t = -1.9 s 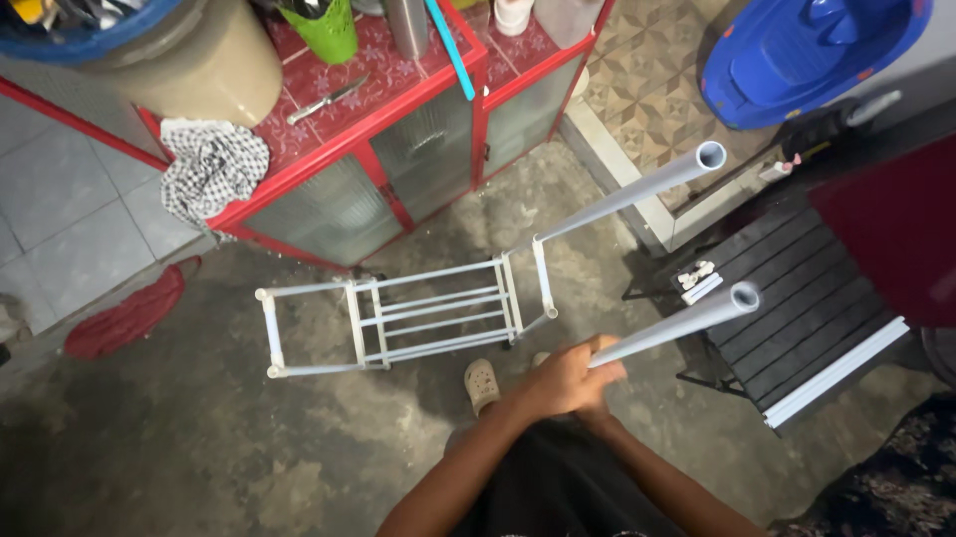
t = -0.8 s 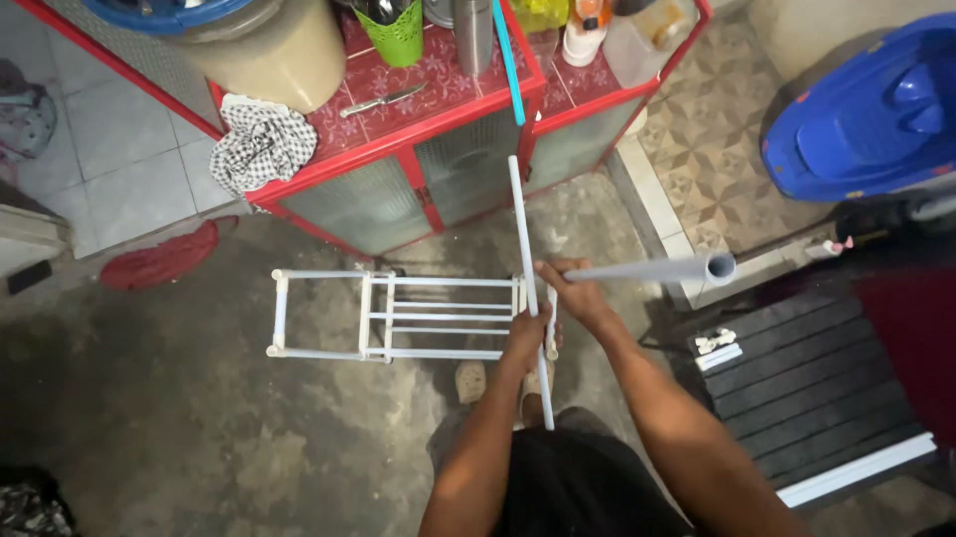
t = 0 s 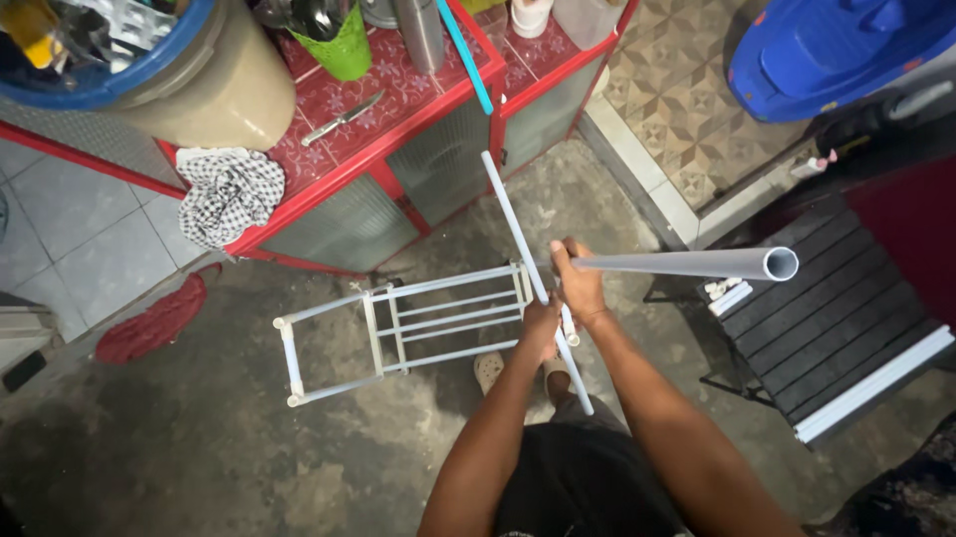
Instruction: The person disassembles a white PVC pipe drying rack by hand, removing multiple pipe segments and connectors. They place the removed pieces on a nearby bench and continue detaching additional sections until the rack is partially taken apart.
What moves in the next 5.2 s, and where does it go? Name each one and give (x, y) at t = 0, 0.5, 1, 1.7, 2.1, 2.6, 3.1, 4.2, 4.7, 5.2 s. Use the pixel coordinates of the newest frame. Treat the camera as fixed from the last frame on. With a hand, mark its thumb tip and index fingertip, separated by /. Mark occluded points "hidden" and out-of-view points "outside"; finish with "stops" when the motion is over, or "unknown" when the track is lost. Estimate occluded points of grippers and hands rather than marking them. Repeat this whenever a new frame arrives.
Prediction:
white PVC pipe rack frame: (448, 321) (451, 320) (454, 314) (450, 312) (457, 297) stops
long white PVC pipe: (536, 283) (535, 290) (534, 288) (528, 280) (535, 252) (674, 304) (806, 359) (828, 339) (848, 337) (869, 340)
long white PVC pipe: (672, 264) (656, 276) (652, 272) (736, 253) (630, 155) (722, 288) (866, 349) (864, 334) (870, 342) (886, 345)
left hand: (560, 295)/(564, 298) (559, 300)/(561, 298) (558, 294)/(561, 297) (553, 288)/(562, 293) (567, 293)/(565, 287) (735, 366)/(726, 367) (882, 438)/(871, 418) (872, 377)/(866, 367) (894, 378)/(891, 358) (899, 382)/(898, 358)
right hand: (555, 248)/(558, 263) (558, 245)/(556, 262) (555, 249)/(560, 251) (546, 223)/(556, 233) (607, 291)/(611, 316) (689, 400)/(682, 402) (851, 457)/(838, 443) (906, 400)/(951, 396) (910, 399)/(943, 395) (924, 403)/(955, 404)

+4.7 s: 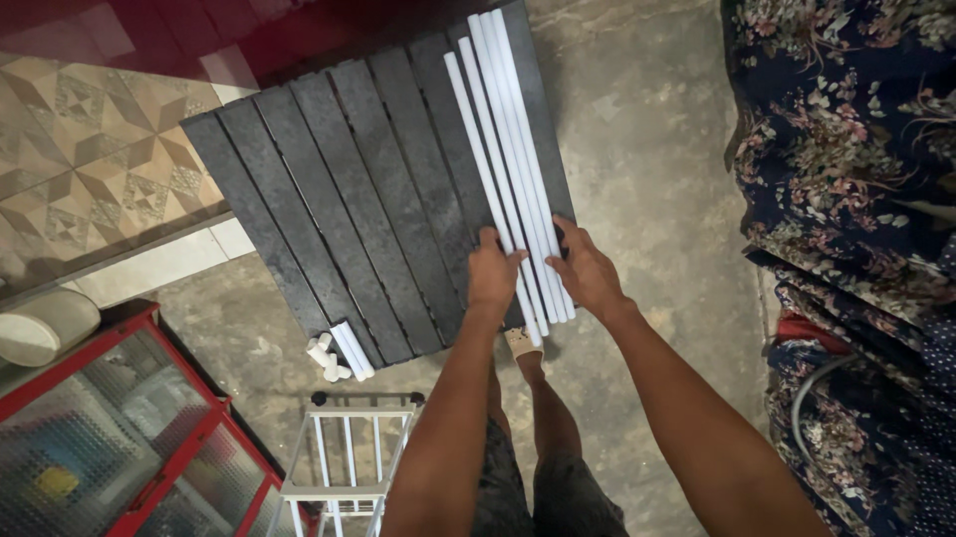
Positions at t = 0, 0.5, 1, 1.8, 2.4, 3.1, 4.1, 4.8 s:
white PVC pipe rack frame: (354, 470) (354, 470) (354, 470) (354, 470) (354, 470) outside outside outside
long white PVC pipe: (493, 200) (503, 184) (553, 208) stops
long white PVC pipe: (503, 186) (512, 175) (561, 204) stops
left hand: (523, 251)/(500, 237) (527, 258)/(498, 236) (483, 363)/(463, 344) outside outside outside outside outside
right hand: (550, 259)/(559, 216) (556, 258)/(573, 213) (511, 350)/(516, 300) outside outside outside outside outside

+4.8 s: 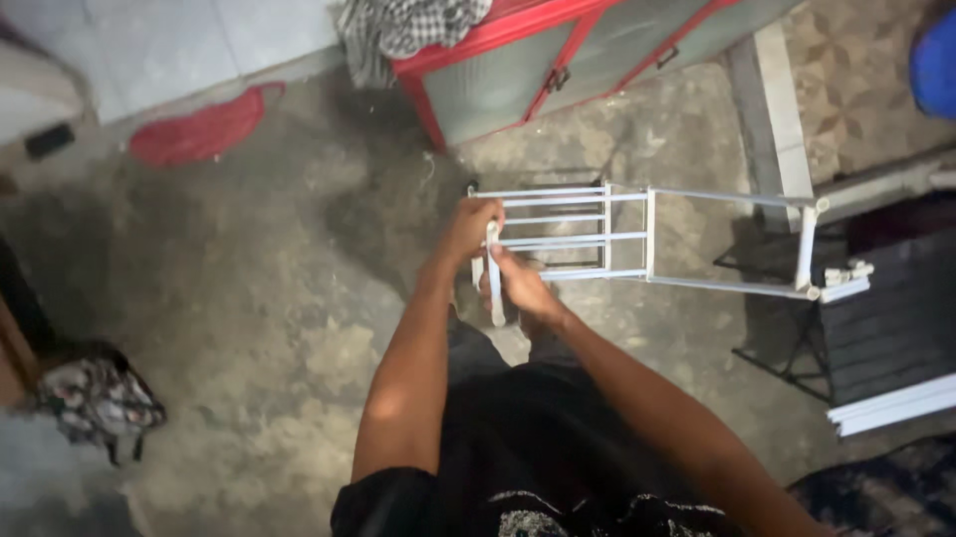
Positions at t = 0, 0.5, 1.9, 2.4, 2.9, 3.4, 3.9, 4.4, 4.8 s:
white PVC pipe rack frame: (575, 233) (567, 218) (569, 218) (570, 215) (574, 215) (574, 217) (571, 213) (571, 216) (572, 221)
left hand: (497, 206)/(498, 226) (499, 227)/(495, 243) (492, 227)/(485, 243) (471, 260)/(484, 271) (498, 267)/(516, 269) (497, 270)/(508, 268) (499, 273)/(508, 272) (499, 281)/(510, 279) (499, 283)/(510, 283)
right hand: (500, 247)/(481, 258) (493, 261)/(480, 270) (498, 257)/(494, 256) (512, 290)/(494, 291) (505, 294)/(493, 301) (496, 298)/(486, 313) (503, 294)/(488, 305) (503, 300)/(488, 307) (499, 303)/(491, 300)

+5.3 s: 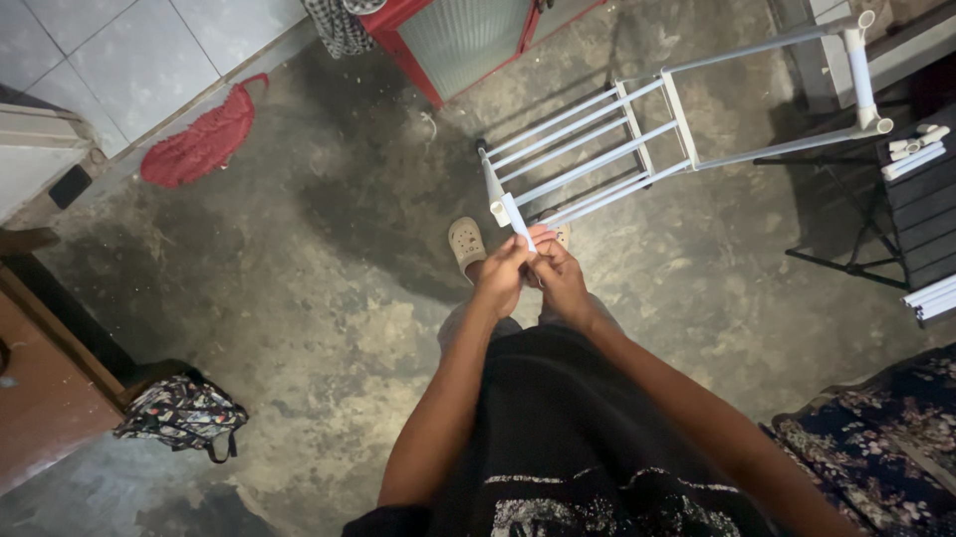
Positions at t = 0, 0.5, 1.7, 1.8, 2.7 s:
white PVC pipe rack frame: (589, 149) (584, 150) (640, 138) (640, 138) (653, 137)
short white PVC pipe: (521, 231) (518, 224) (678, 192) (715, 180) (811, 114)
left hand: (524, 237)/(544, 233) (525, 233)/(533, 231) (692, 197)/(685, 189) (738, 173)/(726, 171) (839, 113)/(838, 126)
right hand: (531, 251)/(526, 258) (528, 254)/(522, 258) (789, 172)/(788, 168) (851, 136)/(866, 126) (855, 124)/(825, 122)

